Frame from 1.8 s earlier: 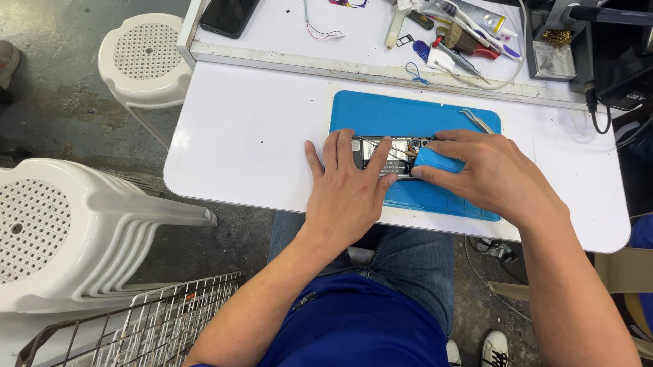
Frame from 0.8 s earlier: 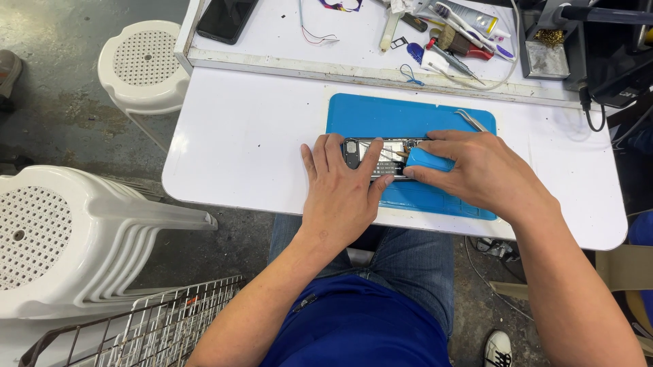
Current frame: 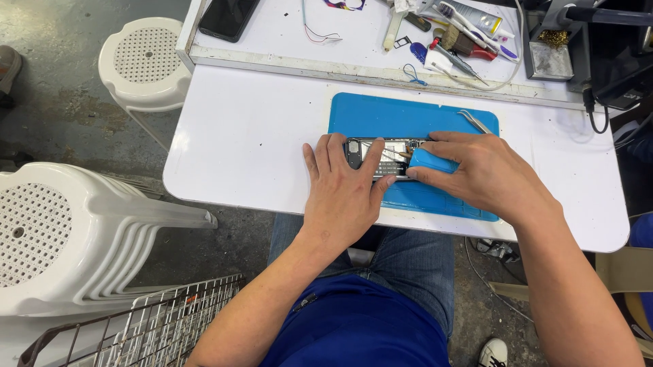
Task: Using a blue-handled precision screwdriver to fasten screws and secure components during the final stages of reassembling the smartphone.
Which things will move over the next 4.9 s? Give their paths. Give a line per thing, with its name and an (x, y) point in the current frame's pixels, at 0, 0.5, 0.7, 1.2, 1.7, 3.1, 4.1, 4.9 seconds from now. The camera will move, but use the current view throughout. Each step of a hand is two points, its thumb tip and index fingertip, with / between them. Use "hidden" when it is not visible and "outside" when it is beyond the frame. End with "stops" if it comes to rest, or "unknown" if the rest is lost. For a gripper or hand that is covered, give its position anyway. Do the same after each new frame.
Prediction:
blue-handled precision screwdriver: (423, 160) (424, 160) (426, 161) (425, 161) (426, 161) (492, 231) (447, 177) (441, 176)
left hand: (389, 175)/(379, 141) (391, 174)/(379, 140) (391, 175)/(379, 139) (391, 176)/(378, 140) (391, 175)/(378, 140) (246, 266)/(238, 265) (390, 175)/(398, 141) (389, 176)/(394, 141)
right hand: (416, 177)/(424, 145) (417, 177)/(423, 148) (419, 177)/(426, 151) (418, 179)/(423, 149) (419, 179)/(424, 151) (486, 255)/(480, 225) (434, 188)/(454, 175) (430, 188)/(448, 169)

